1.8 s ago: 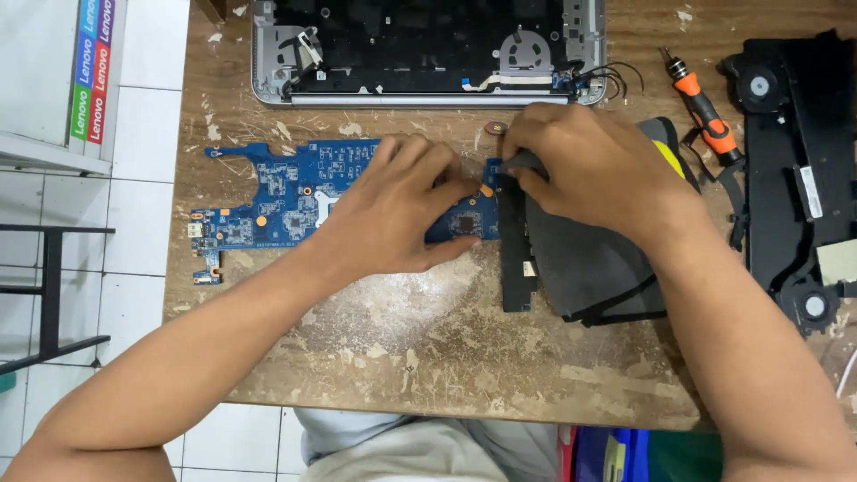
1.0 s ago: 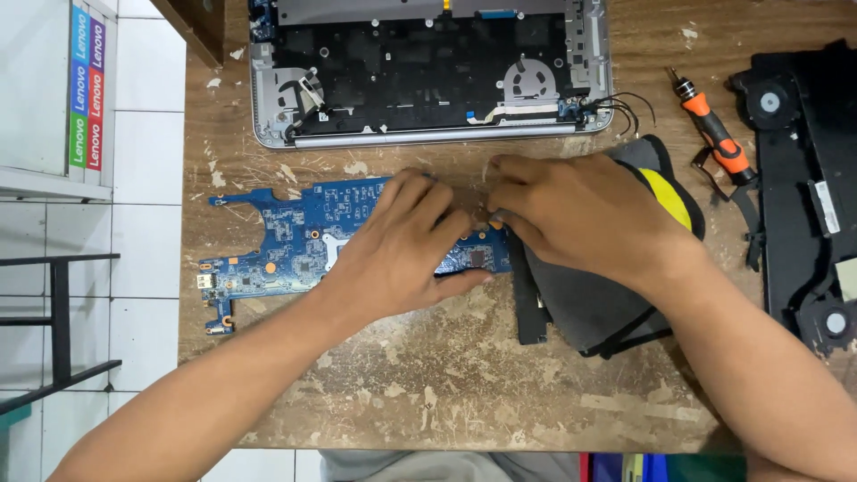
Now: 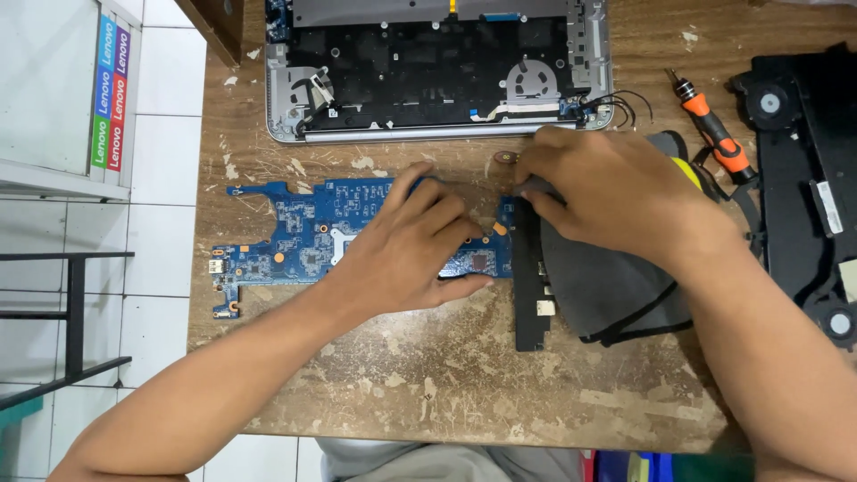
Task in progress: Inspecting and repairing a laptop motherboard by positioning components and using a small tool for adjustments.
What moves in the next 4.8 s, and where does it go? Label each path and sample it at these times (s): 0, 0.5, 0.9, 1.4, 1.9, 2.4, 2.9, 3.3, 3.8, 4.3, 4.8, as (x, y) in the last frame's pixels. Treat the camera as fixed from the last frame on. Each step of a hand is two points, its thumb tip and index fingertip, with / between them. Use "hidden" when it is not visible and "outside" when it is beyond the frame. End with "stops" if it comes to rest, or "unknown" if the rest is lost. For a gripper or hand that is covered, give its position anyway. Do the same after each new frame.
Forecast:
gray and yellow microfiber cloth: (623, 250) (626, 259) (633, 268) (636, 282) (629, 294) (631, 291) (661, 273) (623, 287) (626, 297) (636, 324) (651, 315)
left hand: (496, 281)/(465, 237) (497, 286)/(473, 239) (497, 286)/(475, 238) (495, 289)/(479, 239) (493, 289)/(481, 240) (494, 286)/(483, 234) (492, 278)/(477, 229) (491, 278)/(474, 232) stops
right hand: (533, 190)/(521, 179) (529, 203)/(527, 205) (549, 214)/(541, 222) (553, 248)/(556, 256) (544, 267)/(544, 273) (552, 256)/(539, 250) (581, 232)/(568, 222) (531, 264)/(522, 261) (525, 285)/(523, 284) (548, 345)/(527, 344) (565, 300)/(563, 313)

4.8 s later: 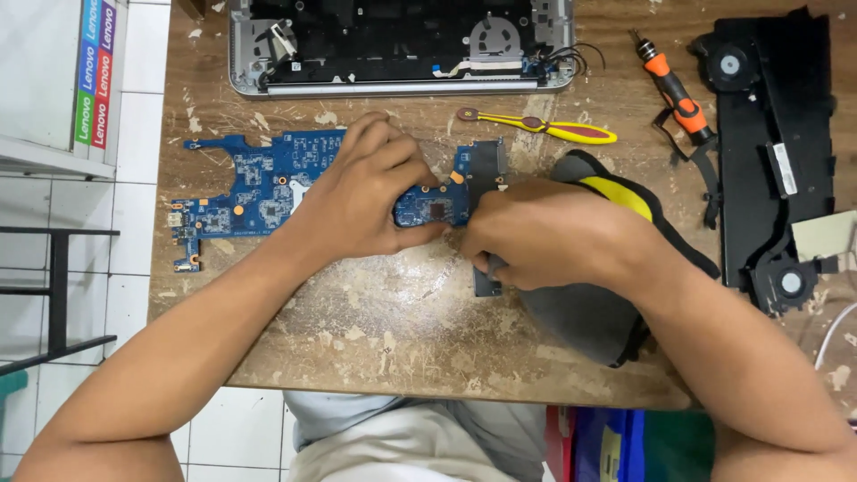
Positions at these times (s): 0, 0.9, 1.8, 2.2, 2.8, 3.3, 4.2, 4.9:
gray and yellow microfiber cloth: (600, 265) (597, 282) (579, 299) (582, 287) (574, 240) (550, 232) (544, 216) (542, 223)
left hand: (446, 238)/(430, 188) (448, 235)/(430, 190) (445, 235)/(425, 191) (444, 237)/(423, 194) (445, 236)/(429, 190) (436, 226)/(430, 186) stops
right hand: (520, 253)/(516, 265) (508, 269)/(511, 288) (500, 292)/(484, 307) (505, 278)/(495, 283) (505, 181)/(497, 161) (462, 187)/(454, 177) (468, 158)/(455, 146) (471, 167)/(459, 154)

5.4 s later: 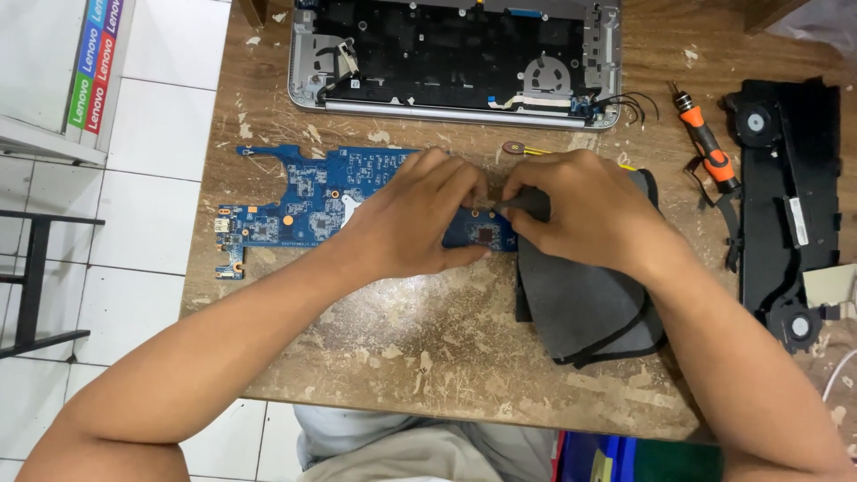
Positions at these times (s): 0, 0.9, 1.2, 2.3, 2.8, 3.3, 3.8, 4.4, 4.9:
gray and yellow microfiber cloth: (589, 270) (590, 276) (580, 269) (570, 271) (570, 283) (569, 290) (574, 295) (616, 278) (592, 286)
left hand: (478, 252)/(477, 199) (475, 256)/(478, 200) (447, 247)/(485, 181) (435, 211)/(485, 167) (433, 208)/(484, 174) (435, 208)/(485, 175) (435, 206)/(485, 173) (451, 212)/(485, 175) (462, 214)/(485, 178)
right hand: (517, 223)/(515, 210) (504, 232)/(494, 215) (491, 223)/(485, 205) (467, 237)/(466, 221) (474, 239)/(464, 223) (476, 251)/(460, 236) (482, 261)/(466, 248) (546, 234)/(539, 229) (502, 252)/(496, 238)

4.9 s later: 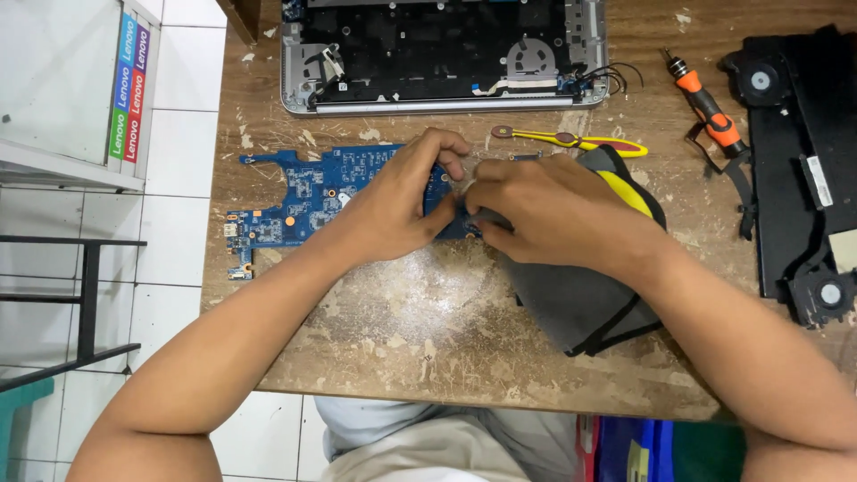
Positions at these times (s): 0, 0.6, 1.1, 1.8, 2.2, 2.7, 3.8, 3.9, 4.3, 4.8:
right hand: (491, 234)/(485, 221) (490, 240)/(486, 222) (498, 244)/(491, 229) (484, 240)/(477, 226) (480, 223)/(486, 207) (484, 232)/(482, 226) (486, 222)/(479, 216) (503, 228)/(495, 219) (494, 225)/(479, 220) (497, 230)/(469, 230)

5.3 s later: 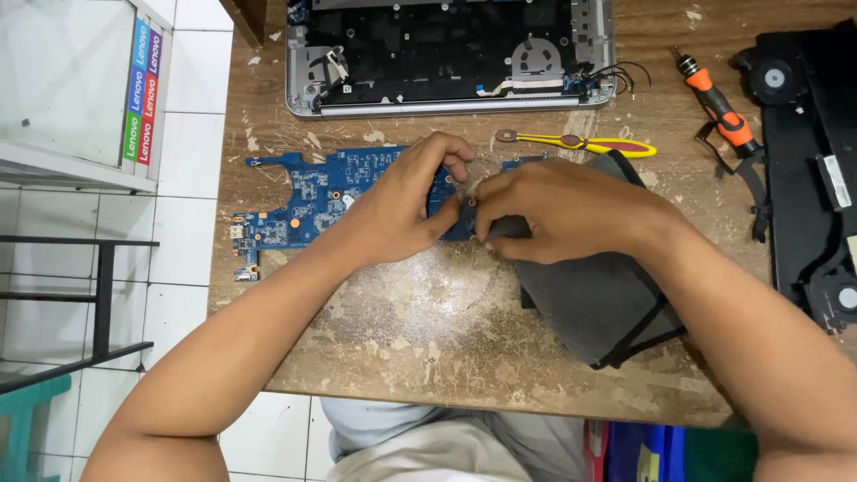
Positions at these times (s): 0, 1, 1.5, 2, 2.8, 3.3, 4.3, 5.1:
left hand: (454, 199)/(471, 168) (466, 244)/(470, 202) (468, 243)/(465, 204) stops
right hand: (500, 245)/(474, 244) (492, 230)/(478, 221) (492, 241)/(489, 231) (490, 228)/(488, 216) (489, 231)/(482, 226) stops

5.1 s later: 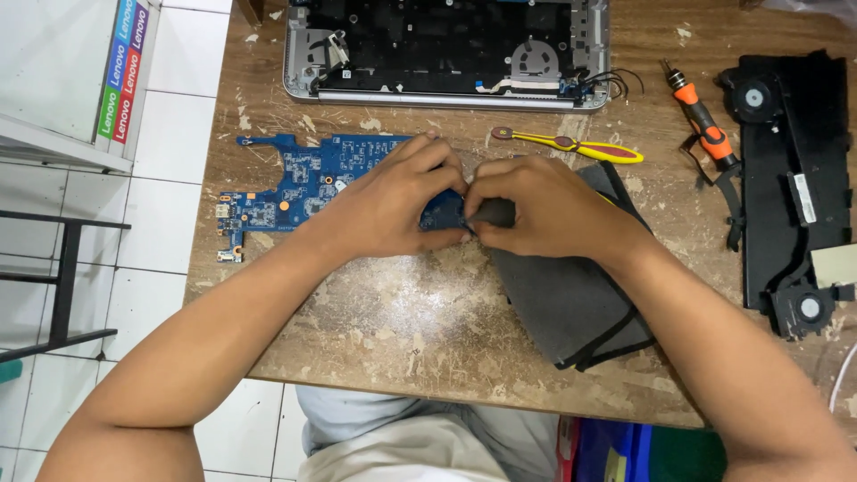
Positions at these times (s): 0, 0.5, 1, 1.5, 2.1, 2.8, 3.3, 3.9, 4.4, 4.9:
right hand: (481, 231)/(473, 221) (483, 228)/(467, 219) (482, 224)/(471, 215) (482, 226)/(476, 216) (493, 226)/(474, 223) (485, 214)/(471, 208) (485, 217)/(460, 208) (490, 225)/(467, 218) stops

